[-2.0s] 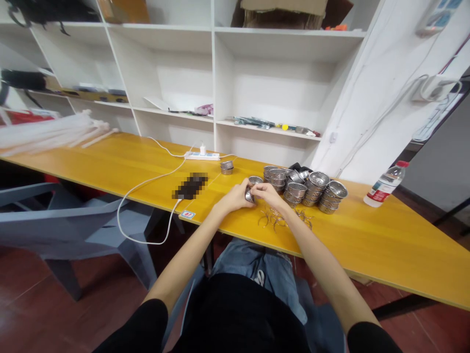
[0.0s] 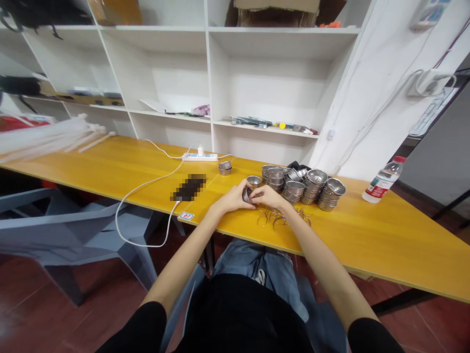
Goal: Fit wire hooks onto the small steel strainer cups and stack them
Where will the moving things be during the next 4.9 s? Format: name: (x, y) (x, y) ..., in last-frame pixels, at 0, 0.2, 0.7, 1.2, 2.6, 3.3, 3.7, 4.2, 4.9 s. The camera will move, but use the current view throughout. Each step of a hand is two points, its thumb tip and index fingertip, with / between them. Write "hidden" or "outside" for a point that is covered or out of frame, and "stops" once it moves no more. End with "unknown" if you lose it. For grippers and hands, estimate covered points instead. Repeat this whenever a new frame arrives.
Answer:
small steel strainer cup: (248, 194) (247, 194) (242, 191) (232, 189) (229, 171) (239, 171) stops
left hand: (256, 208)/(251, 189) (257, 208)/(252, 189) (248, 198)/(241, 190) (238, 193)/(228, 189) (238, 172)/(218, 161) (242, 182)/(233, 176) (242, 186)/(242, 182) (257, 191)/(256, 179) (259, 191)/(252, 186)
right hand: (251, 203)/(249, 201) (251, 202)/(248, 201) (248, 191)/(250, 194) (249, 194)/(251, 198) (242, 200)/(241, 194) (239, 201)/(239, 194) (241, 201)/(240, 196) (266, 191)/(268, 191) unknown

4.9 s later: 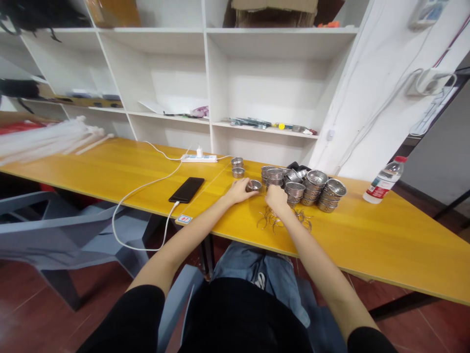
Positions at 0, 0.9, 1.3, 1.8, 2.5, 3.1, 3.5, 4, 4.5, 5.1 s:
curved wire hook: hidden hidden hidden hidden (259, 197) (256, 192) (256, 191) (256, 189) (254, 187) (255, 184)
left hand: (258, 192)/(251, 187) (257, 194)/(252, 183) (257, 196)/(252, 183) (257, 193)/(252, 182) (257, 193)/(252, 182) (257, 192)/(252, 181) (257, 194)/(253, 180) (258, 191)/(252, 176) stops

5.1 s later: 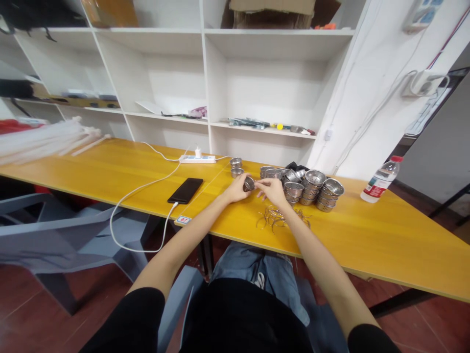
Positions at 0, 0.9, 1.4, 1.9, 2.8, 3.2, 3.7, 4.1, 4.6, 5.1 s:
left hand: (250, 192)/(252, 177) (257, 197)/(257, 183) (256, 199)/(259, 184) (256, 199)/(259, 184) (254, 196)/(257, 179) (253, 197)/(257, 182) (262, 203)/(257, 185) (258, 200)/(259, 182) stops
right hand: (252, 183)/(254, 185) (257, 178)/(255, 184) (258, 177)/(255, 184) (259, 179)/(257, 185) (259, 176)/(259, 186) (259, 176)/(259, 186) (260, 176)/(258, 186) (260, 176)/(258, 186) (259, 177)/(257, 187) (257, 179)/(256, 188)

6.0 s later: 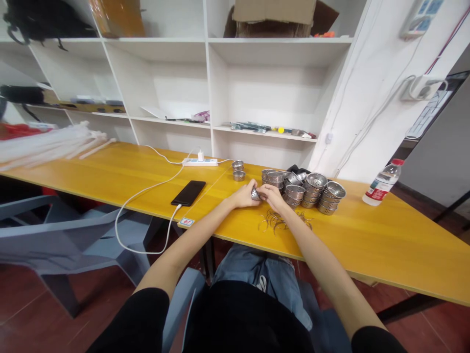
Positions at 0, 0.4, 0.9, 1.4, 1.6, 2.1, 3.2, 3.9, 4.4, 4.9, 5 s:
small steel strainer cup: (256, 194) (255, 194) (255, 194) (255, 193) (253, 192) (253, 193) (254, 195) (255, 195) (253, 192) (243, 183) (242, 176)
left hand: (260, 203)/(256, 189) (260, 203)/(256, 190) (260, 203)/(256, 190) (262, 203)/(254, 189) (261, 203)/(254, 189) (261, 204)/(256, 189) (261, 208)/(259, 191) (261, 208)/(261, 191) (260, 203)/(258, 189) (249, 186)/(241, 172) (248, 182)/(240, 170)
right hand: (256, 189)/(261, 192) (256, 190)/(260, 194) (256, 190)/(260, 194) (257, 191)/(258, 194) (258, 194)/(257, 194) (256, 199)/(256, 199) (255, 202)/(257, 202) (255, 200)/(254, 204) (256, 194)/(254, 197) stops

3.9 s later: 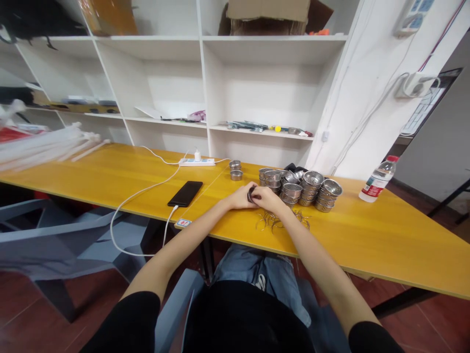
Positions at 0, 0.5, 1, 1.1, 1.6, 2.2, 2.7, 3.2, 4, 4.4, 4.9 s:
small steel strainer cup: (252, 194) (250, 191) (240, 182) (240, 175) (237, 170) stops
left hand: (259, 207)/(258, 190) (257, 202)/(255, 188) (246, 185)/(238, 171) (245, 181)/(237, 169) (239, 176)/(233, 164) (235, 185)/(229, 184) stops
right hand: (253, 199)/(252, 203) (253, 193)/(252, 196) (251, 194)/(250, 197) (251, 195)/(250, 197) (250, 198)/(249, 200) (243, 202)/(244, 194) (243, 202)/(244, 194) (243, 202)/(244, 194) (243, 202)/(244, 194) (309, 173)/(309, 163) (372, 180)/(400, 178)

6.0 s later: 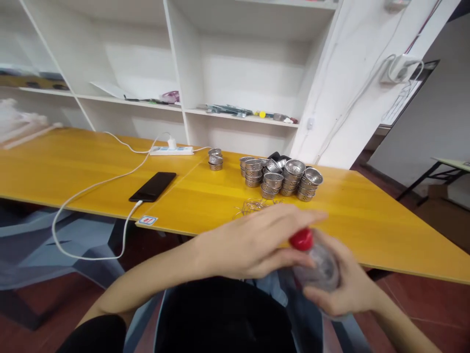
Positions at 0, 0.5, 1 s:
red-capped plastic water bottle: (316, 263) (275, 288) (261, 279)
left hand: (305, 266)/(325, 225) (267, 316)/(266, 267) (251, 236)/(226, 255)
right hand: (309, 283)/(304, 232) (268, 313)/(262, 270) (259, 283)/(259, 255)

